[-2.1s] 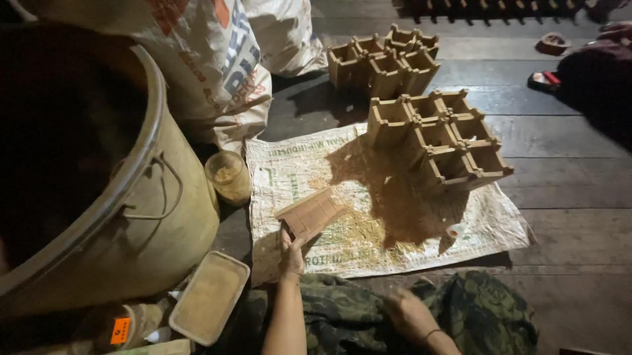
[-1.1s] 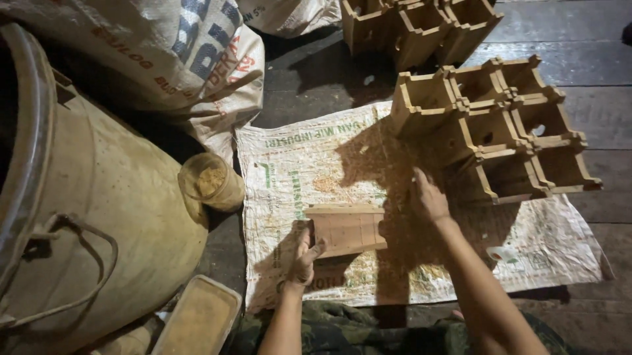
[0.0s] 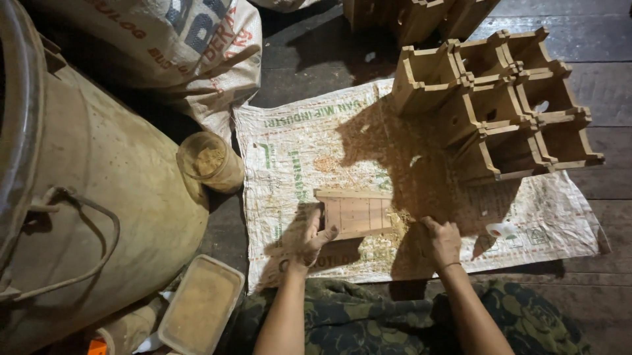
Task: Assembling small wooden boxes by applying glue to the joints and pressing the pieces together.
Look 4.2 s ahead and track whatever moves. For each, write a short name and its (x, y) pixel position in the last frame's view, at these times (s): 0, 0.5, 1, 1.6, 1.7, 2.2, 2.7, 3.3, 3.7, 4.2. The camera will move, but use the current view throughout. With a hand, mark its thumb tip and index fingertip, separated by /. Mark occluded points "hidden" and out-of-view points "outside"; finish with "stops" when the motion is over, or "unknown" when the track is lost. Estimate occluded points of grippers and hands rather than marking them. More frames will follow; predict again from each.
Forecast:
small tapered wooden box: (354, 214) (360, 223) (359, 231) stops
left hand: (335, 233)/(319, 210) (338, 241)/(331, 220) (346, 244)/(344, 244) (343, 240)/(339, 243) (343, 238)/(340, 241) (343, 239)/(344, 238) (344, 240)/(337, 247) (346, 243)/(337, 242) (348, 243)/(341, 244) (352, 249)/(343, 249)
right hand: (429, 232)/(420, 217) (396, 220)/(396, 216) (389, 221)/(394, 210) (391, 218)/(393, 209) (397, 215)/(394, 205) (384, 228)/(392, 197) (433, 228)/(431, 228) (385, 224)/(393, 219) (393, 215)/(396, 210) (378, 222)/(385, 210)

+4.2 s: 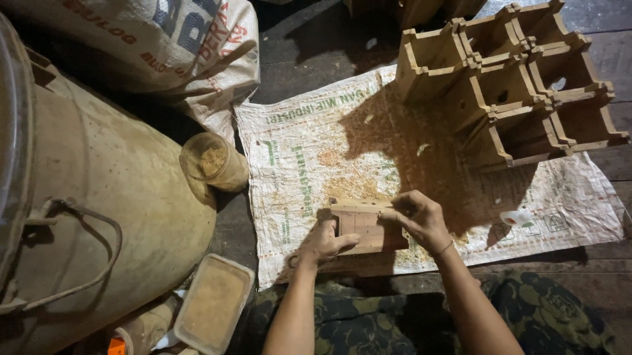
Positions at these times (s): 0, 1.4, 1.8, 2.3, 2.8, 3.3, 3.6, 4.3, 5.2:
left hand: (360, 243)/(351, 244) (355, 238)/(351, 237) (354, 238)/(350, 238) (355, 237)/(349, 235) (367, 236)/(360, 242) (356, 238)/(351, 231) (358, 241)/(352, 233) (359, 244)/(347, 239) (345, 250)/(343, 238)
right hand: (385, 216)/(392, 203) (379, 218)/(384, 200) (393, 214)/(397, 204) (405, 215)/(402, 195) (387, 199)/(392, 190) (444, 216)/(441, 210) (397, 201)/(399, 204) (353, 227)/(359, 204) (347, 230)/(351, 207)

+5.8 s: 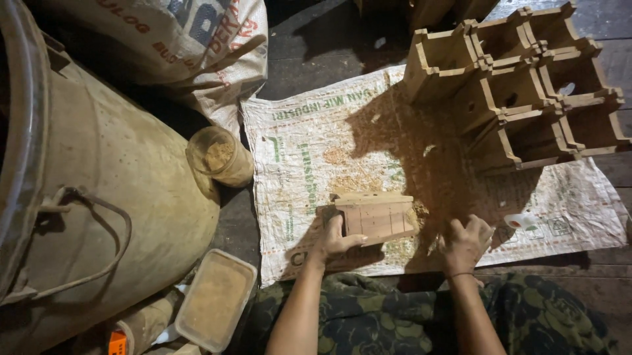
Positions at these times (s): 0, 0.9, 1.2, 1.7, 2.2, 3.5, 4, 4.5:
left hand: (369, 240)/(364, 220) (356, 243)/(351, 224) (357, 245)/(361, 224) (358, 243)/(361, 223) (357, 239)/(360, 219) (355, 246)/(351, 225) (358, 250)/(352, 232) (372, 245)/(364, 228)
right hand: (443, 240)/(451, 226) (351, 213)/(351, 204) (340, 225)/(341, 206) (340, 228)/(340, 207) (339, 230)/(335, 210) (344, 231)/(344, 204) (356, 227)/(359, 205) (406, 218)/(408, 206)

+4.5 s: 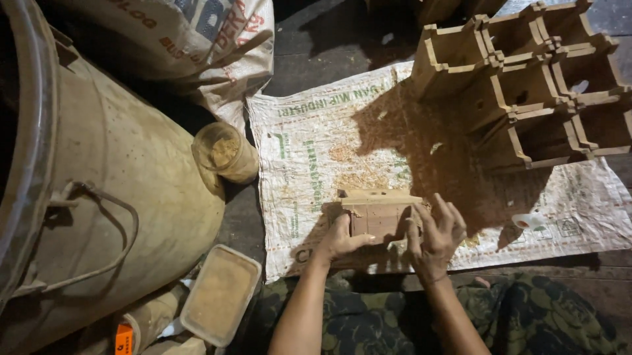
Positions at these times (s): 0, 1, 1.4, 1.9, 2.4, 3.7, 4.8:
left hand: (377, 244)/(369, 226) (369, 244)/(364, 231) (375, 240)/(371, 213) (368, 237)/(366, 225) (374, 244)/(366, 204) (362, 239)/(355, 221) (358, 241)/(353, 223)
right hand: (413, 217)/(415, 205) (387, 211)/(392, 196) (371, 226)/(368, 209) (364, 226)/(361, 209) (350, 224)/(345, 205) (430, 205)/(429, 199) (425, 191)/(427, 182)

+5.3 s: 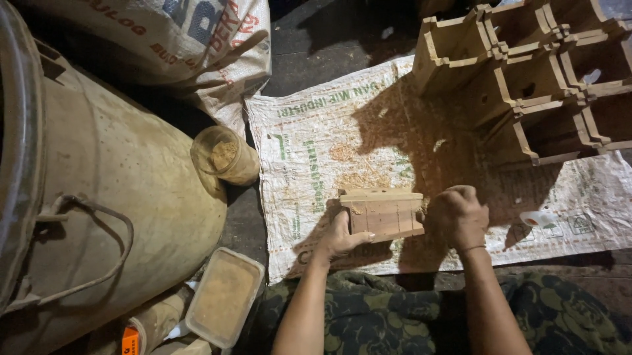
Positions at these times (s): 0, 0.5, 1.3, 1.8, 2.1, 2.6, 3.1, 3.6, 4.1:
left hand: (362, 240)/(356, 219) (372, 240)/(364, 217) (367, 239)/(361, 218) (367, 239)/(362, 217) (363, 238)/(360, 220) (371, 238)/(367, 214) (366, 237)/(365, 217) (375, 236)/(368, 210) (362, 238)/(357, 213)
right hand: (442, 208)/(439, 200) (417, 193)/(412, 186) (434, 212)/(434, 206) (408, 194)/(413, 189) (408, 187)/(410, 185) (414, 195)/(412, 181) (349, 225)/(346, 202) (430, 216)/(434, 206) (421, 201)/(422, 197)

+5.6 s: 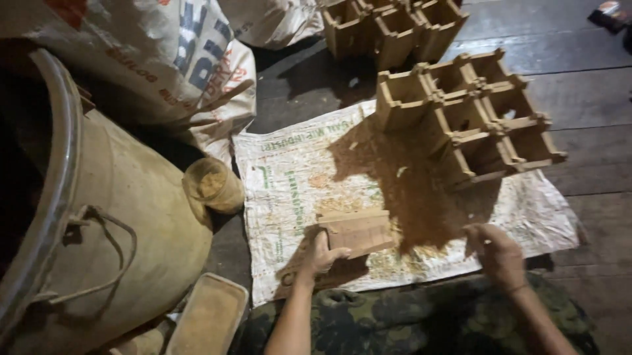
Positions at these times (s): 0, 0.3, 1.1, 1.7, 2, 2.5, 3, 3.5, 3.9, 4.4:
small tapered wooden box: (355, 234) (368, 248) (373, 260) (369, 254) (373, 260) (373, 258) (370, 257) (380, 267) (386, 270) (387, 270)
small white glue bottle: hidden (489, 227) (435, 271) (417, 275) (408, 277) (394, 283) (402, 281) (453, 254) (455, 243) (451, 236)
left hand: (352, 247)/(339, 232) (367, 268)/(354, 251) (373, 280)/(358, 257) (358, 275)/(342, 256) (375, 273)/(359, 254) (377, 275)/(358, 255) (372, 273)/(351, 257) (380, 283)/(361, 261) (385, 286)/(377, 275) (390, 292)/(379, 273)
right hand: (472, 233)/(466, 233) (485, 240)/(501, 223) (433, 280)/(439, 278) (402, 284)/(409, 278) (408, 286)/(414, 280) (401, 292)/(406, 288) (410, 290)/(410, 281) (440, 258)/(448, 250) (430, 244)/(444, 247) (430, 235)/(439, 235)

